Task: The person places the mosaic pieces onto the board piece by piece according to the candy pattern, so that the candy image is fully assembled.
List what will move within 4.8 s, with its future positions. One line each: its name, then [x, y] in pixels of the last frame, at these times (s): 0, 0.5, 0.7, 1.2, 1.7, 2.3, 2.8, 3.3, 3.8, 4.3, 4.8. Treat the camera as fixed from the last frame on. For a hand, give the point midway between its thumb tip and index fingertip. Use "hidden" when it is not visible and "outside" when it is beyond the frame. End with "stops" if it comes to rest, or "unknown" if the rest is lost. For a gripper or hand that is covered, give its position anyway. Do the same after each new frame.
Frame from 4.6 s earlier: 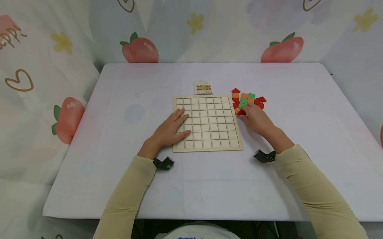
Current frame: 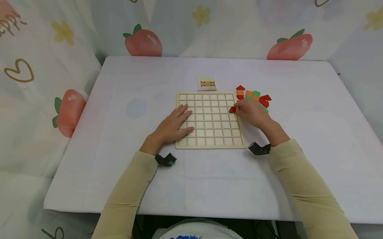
right hand: [241, 109] [238, 111] [238, 112] [238, 112] [238, 113] [247, 106] [249, 109] [248, 110] [247, 111] stops

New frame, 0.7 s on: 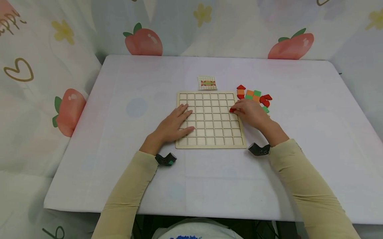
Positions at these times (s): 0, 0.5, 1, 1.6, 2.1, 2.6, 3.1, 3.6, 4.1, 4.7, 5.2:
right hand: [239, 112] [239, 112] [239, 112] [248, 105] [250, 108] [248, 110] stops

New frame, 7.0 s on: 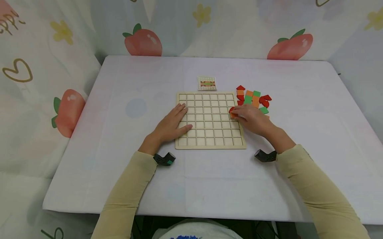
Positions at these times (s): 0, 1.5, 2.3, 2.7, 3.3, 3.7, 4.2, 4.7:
right hand: [239, 118] [239, 119] [240, 120] [241, 119] [240, 119] [239, 119] [241, 118] [251, 113]

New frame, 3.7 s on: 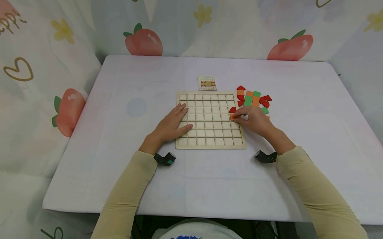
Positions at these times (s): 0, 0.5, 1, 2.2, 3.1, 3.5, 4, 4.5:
right hand: [240, 119] [241, 118] [252, 113] [260, 116] [261, 120] [259, 120] stops

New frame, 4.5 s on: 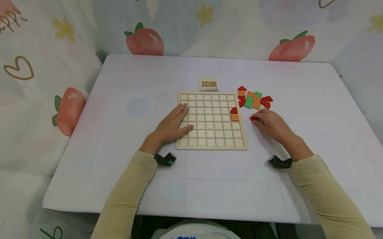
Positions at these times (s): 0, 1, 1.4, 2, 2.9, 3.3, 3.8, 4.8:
red rounded mosaic piece: [254, 119] [250, 119] [248, 120] [245, 121] [238, 122] [237, 123] stops
right hand: [259, 120] [255, 122] [253, 123] [250, 123] [243, 125] [242, 125] stops

